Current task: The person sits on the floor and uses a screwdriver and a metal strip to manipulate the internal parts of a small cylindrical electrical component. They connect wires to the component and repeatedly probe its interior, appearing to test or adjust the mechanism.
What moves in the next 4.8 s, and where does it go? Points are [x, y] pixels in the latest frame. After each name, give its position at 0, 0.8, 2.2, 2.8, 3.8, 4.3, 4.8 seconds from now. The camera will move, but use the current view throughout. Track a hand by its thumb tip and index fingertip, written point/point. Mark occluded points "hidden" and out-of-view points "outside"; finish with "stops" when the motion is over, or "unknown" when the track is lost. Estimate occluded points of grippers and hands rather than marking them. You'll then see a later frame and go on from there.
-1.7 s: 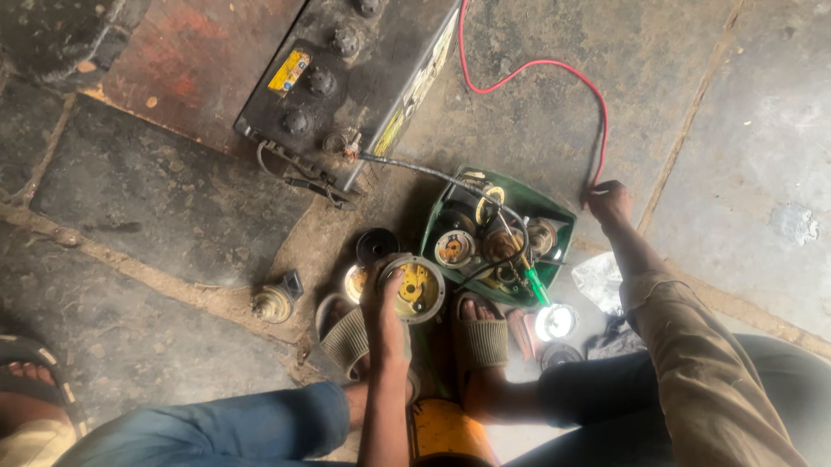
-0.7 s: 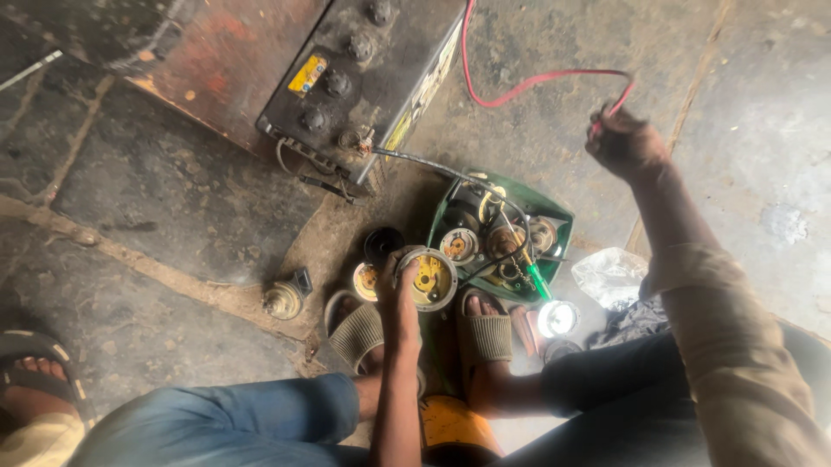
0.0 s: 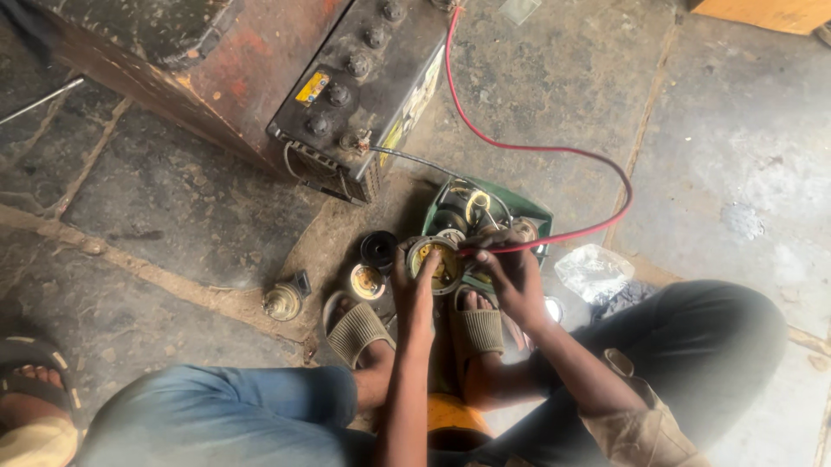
round metal housing with yellow interior: [435, 265] [433, 260] [412, 258] [419, 258] [417, 250] stops
red wire: [558, 149] [568, 158] [547, 171] [494, 170] stops
black cable: [474, 184] [474, 184] [474, 184] [476, 184] [494, 171] [488, 178] [487, 181]
left hand: [432, 252]/[415, 240] [440, 256]/[428, 237] [417, 243]/[388, 248] [429, 247]/[422, 235] [428, 245]/[419, 230] stops
right hand: [482, 255]/[483, 245] [460, 264]/[459, 251] [444, 278]/[444, 260] [459, 262]/[465, 258] [460, 284]/[434, 242] [452, 286]/[432, 245] [452, 286]/[431, 243]

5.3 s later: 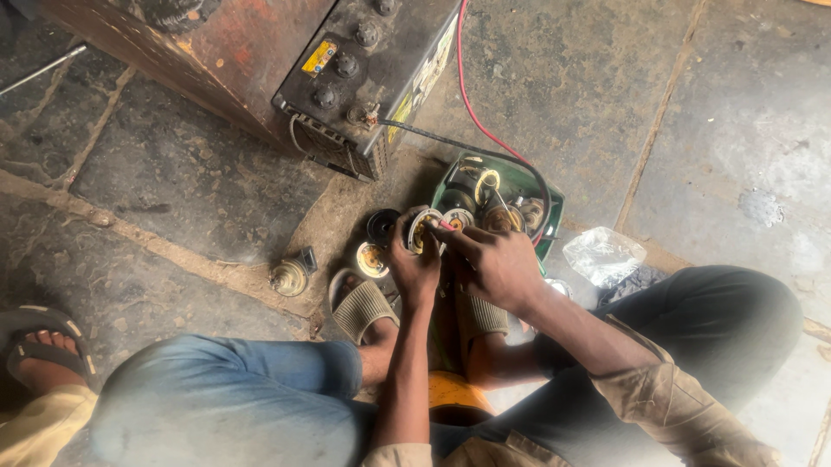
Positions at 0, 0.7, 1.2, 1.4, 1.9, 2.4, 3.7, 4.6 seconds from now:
red wire: [503, 145] [502, 147] [505, 149] [507, 150] [509, 150] [499, 154] [527, 145] [527, 147]
black cable: [500, 156] [498, 157] [497, 158] [498, 159] [458, 154] [450, 187] [500, 163] [494, 167]
right hand: [457, 269]/[437, 225] [456, 270]/[437, 226] [454, 269]/[435, 227] [453, 270]/[435, 227] [469, 241]/[473, 226] [453, 239]/[459, 243] [458, 230]/[472, 231] [454, 245]/[468, 245]

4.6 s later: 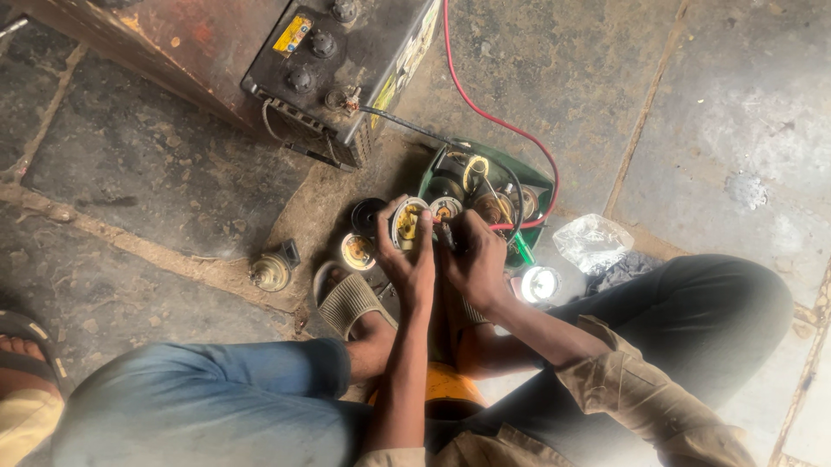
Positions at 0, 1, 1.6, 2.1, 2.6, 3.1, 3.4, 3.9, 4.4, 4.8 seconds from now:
round metal housing with yellow interior: [409, 224] [414, 220] [414, 222] [414, 220] [409, 215] [406, 219] [398, 214] [393, 210] [385, 216] [387, 216]
red wire: [517, 131] [521, 130] [535, 129] [533, 130] [528, 130] [528, 133] [526, 131] [520, 134] stops
black cable: [483, 153] [490, 152] [504, 150] [498, 148] [478, 155] [448, 153] [453, 153] [471, 163] stops
left hand: [429, 214]/[406, 200] [422, 215]/[406, 192] [429, 225]/[429, 208] [431, 227]/[433, 208] [427, 214]/[429, 201] [416, 214]/[404, 198] [401, 211]/[378, 203] [389, 211]/[370, 209] [397, 206]/[383, 199] [397, 204]/[383, 199]
right hand: [442, 234]/[456, 235] [443, 236]/[449, 224] [440, 236]/[449, 220] [444, 238]/[450, 223] [447, 253]/[462, 208] [468, 226]/[464, 221] [458, 223]/[460, 225] [441, 243]/[443, 229] [430, 260]/[434, 237] [434, 261]/[436, 236]

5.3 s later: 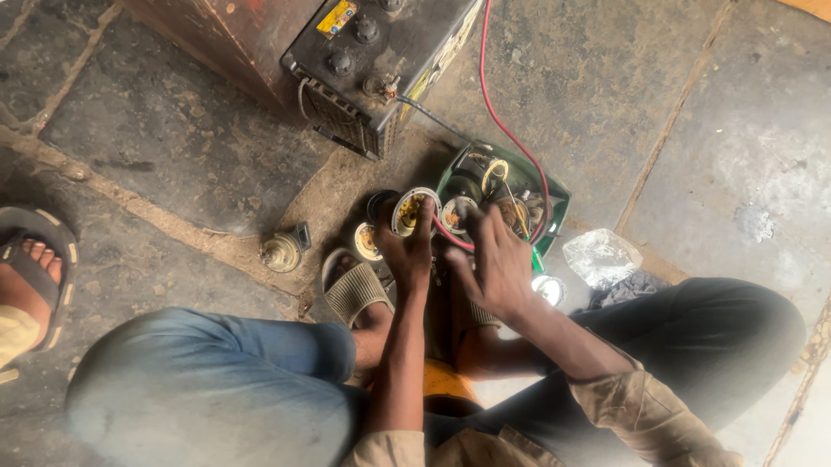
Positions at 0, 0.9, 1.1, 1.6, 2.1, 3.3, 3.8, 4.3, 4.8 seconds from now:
round metal housing with yellow interior: [414, 214] [421, 214] [419, 214] [428, 214] [413, 211] [416, 232] [418, 240] [435, 251] [443, 252]
red wire: [523, 149] [512, 147] [512, 148] [530, 148] [538, 98] stops
black cable: [488, 153] [494, 151] [494, 151] [506, 82] [506, 109] stops
left hand: [427, 203]/[418, 201] [442, 208]/[428, 197] [442, 209]/[426, 195] [444, 203]/[430, 191] [363, 212]/[393, 187] [359, 220]/[414, 184] [366, 224]/[427, 193] [392, 228]/[445, 199] [398, 226]/[446, 211]
right hand: [452, 249]/[467, 205] [442, 254]/[433, 216] [447, 250]/[436, 210] [538, 225]/[538, 222] [427, 323]/[430, 326] [432, 317]/[438, 315] [468, 258]/[466, 248] [485, 251]/[502, 229] [479, 253]/[483, 236]

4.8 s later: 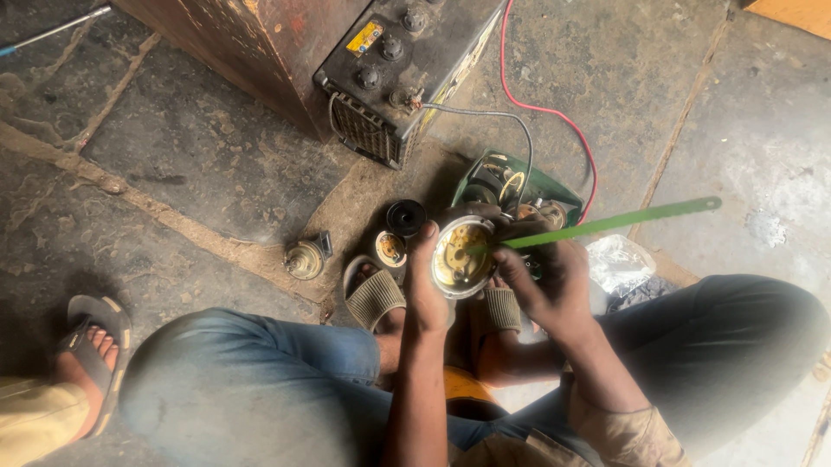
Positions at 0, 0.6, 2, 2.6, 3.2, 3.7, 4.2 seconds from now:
round metal housing with yellow interior: [464, 254] [460, 256] [446, 252] [428, 239] [414, 237] stops
green hacksaw blade: [604, 224] [592, 205] [569, 208] [531, 183] [495, 189] [496, 194] [504, 193]
left hand: [421, 229]/[466, 215] [423, 230]/[470, 224] [410, 226]/[450, 214] [390, 215]/[428, 207] [386, 211]/[416, 205] stops
right hand: [501, 253]/[504, 236] [497, 247]/[499, 236] [486, 243]/[489, 232] [462, 227]/[465, 216] [448, 225]/[453, 217] stops

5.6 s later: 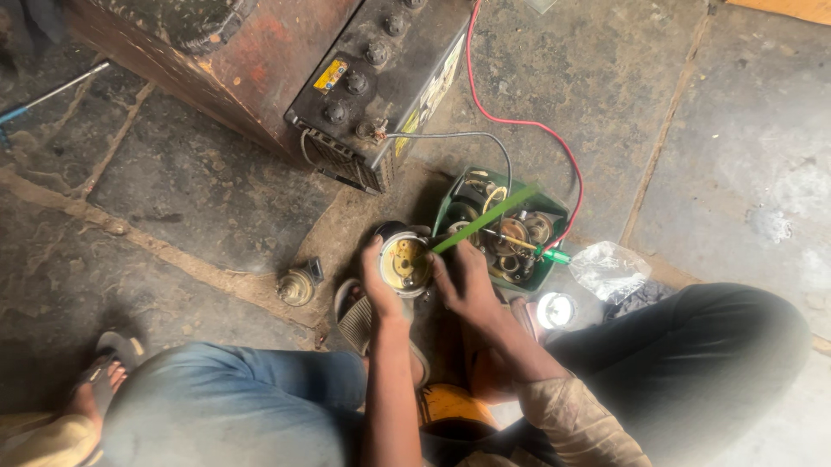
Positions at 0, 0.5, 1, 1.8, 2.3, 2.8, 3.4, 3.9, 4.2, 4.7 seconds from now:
round metal housing with yellow interior: [405, 262] [407, 260] [406, 258] [408, 253] [426, 253] [428, 248] [428, 246] [451, 257] [465, 265] [463, 261]
black cable: [497, 140] [497, 140] [497, 140] [497, 140] [494, 141] [523, 77] [500, 66] [488, 51] [492, 55] [473, 56]
green hacksaw blade: [482, 221] [489, 215] hidden hidden hidden hidden [429, 333] [429, 333] [429, 333] hidden
left hand: [375, 241]/[419, 232] [372, 239]/[418, 227] [365, 240]/[412, 217] [376, 235]/[411, 220] [397, 233]/[422, 227] [401, 235]/[417, 222] [400, 222]/[416, 212] [439, 235]/[447, 225] [460, 248]/[464, 238] [459, 245]/[460, 235]
right hand: [434, 254]/[437, 247] [437, 252]/[438, 245] [465, 238]/[458, 233] [480, 239]/[489, 239] [495, 210]/[503, 209] [532, 172]/[533, 167] [444, 224]/[453, 204] [464, 219]/[466, 190] [480, 230]/[474, 185] [531, 229]/[523, 221]

